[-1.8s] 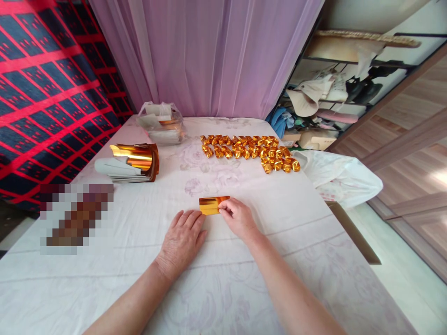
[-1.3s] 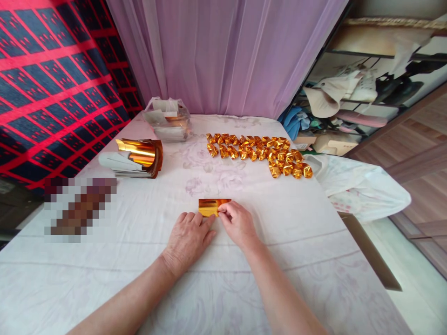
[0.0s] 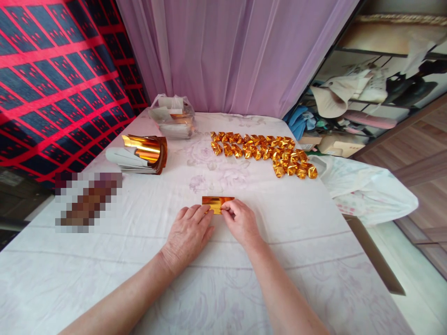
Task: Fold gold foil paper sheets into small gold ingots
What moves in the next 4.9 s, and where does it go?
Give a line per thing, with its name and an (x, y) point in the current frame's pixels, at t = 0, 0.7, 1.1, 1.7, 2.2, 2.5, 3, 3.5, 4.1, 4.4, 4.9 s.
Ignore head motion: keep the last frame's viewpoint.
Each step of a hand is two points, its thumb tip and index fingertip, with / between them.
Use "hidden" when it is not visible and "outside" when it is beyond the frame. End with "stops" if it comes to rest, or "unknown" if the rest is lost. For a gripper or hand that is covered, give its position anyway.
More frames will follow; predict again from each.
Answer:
gold foil paper sheet with white back: (217, 205) (218, 205) (218, 205) (217, 205) (219, 206) (219, 207) (219, 204) (216, 210) (224, 216) stops
left hand: (211, 225)/(211, 213) (213, 229)/(214, 214) (213, 230)/(215, 214) (210, 228)/(214, 216) (202, 219)/(202, 215) (200, 216)/(198, 209) (201, 216)/(201, 205) (199, 215)/(200, 208) (208, 227)/(213, 217) (218, 247)/(220, 217) (217, 239)/(220, 217)
right hand: (226, 210)/(222, 211) (223, 212)/(222, 215) (229, 212)/(229, 215) (229, 213)/(230, 213) (235, 214)/(236, 204) (235, 215)/(235, 208) (235, 216)/(235, 214) (235, 210)/(233, 209) (235, 211)/(235, 213) (236, 211)/(236, 212) (240, 208)/(240, 209)

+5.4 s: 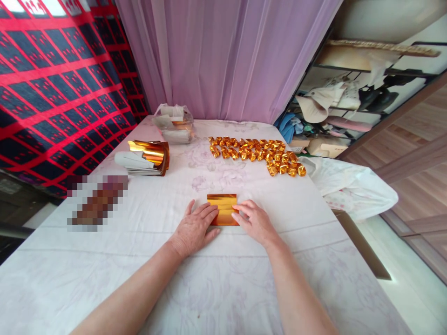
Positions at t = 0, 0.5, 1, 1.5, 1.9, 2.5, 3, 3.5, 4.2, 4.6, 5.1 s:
left hand: (219, 230)/(221, 212) (219, 229)/(221, 211) (219, 224)/(221, 211) (217, 222)/(219, 208) (217, 226)/(221, 205) (232, 248)/(230, 219) (232, 248)/(230, 218) unknown
right hand: (234, 214)/(231, 209) (233, 221)/(232, 208) (234, 219)/(232, 211) (233, 213)/(232, 212) (232, 208)/(234, 211) (234, 205)/(236, 214) (233, 204)/(238, 214) (232, 204)/(239, 214) (233, 204)/(238, 210) (236, 205)/(238, 206) (239, 209)/(234, 209)

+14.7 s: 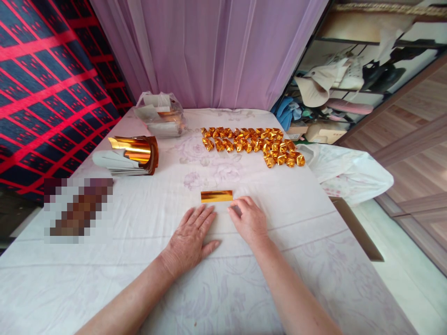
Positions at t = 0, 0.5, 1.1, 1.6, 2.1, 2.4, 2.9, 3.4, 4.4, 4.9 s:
gold foil paper sheet with white back: (217, 203) (217, 203) (217, 203) (217, 202) (217, 201) (218, 202) (217, 200) (215, 200) (219, 209) (217, 214)
right hand: (231, 207)/(231, 206) (231, 207)/(230, 207) (217, 210)/(219, 215) (238, 208)/(239, 215) (237, 208)/(238, 214) (237, 208)/(239, 215) (240, 206)/(238, 207) (236, 205)/(232, 202) (238, 209)/(236, 210) (236, 210)/(235, 207)

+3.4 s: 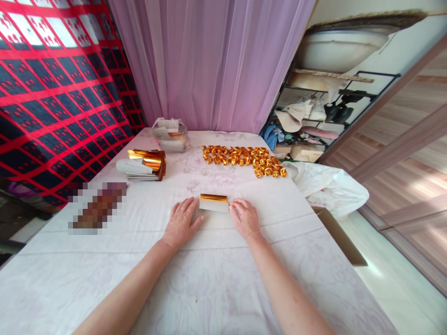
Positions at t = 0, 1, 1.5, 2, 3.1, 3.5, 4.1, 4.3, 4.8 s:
gold foil paper sheet with white back: (214, 203) (217, 208) (215, 211) (214, 210) (221, 204) (222, 203) (222, 200) stops
left hand: (201, 216)/(199, 201) (200, 215)/(203, 208) (201, 213)/(201, 214) (200, 212)/(200, 205) (223, 233)/(220, 211) (229, 226)/(225, 207) (230, 217)/(228, 210) (232, 218)/(230, 208) (215, 211)/(223, 207)
right hand: (232, 207)/(228, 205) (233, 207)/(232, 209) (231, 208)/(230, 207) (226, 213)/(228, 206) (235, 209)/(235, 198) (240, 208)/(233, 196) (241, 206)/(233, 195) (242, 203)/(234, 195) (238, 208)/(234, 210)

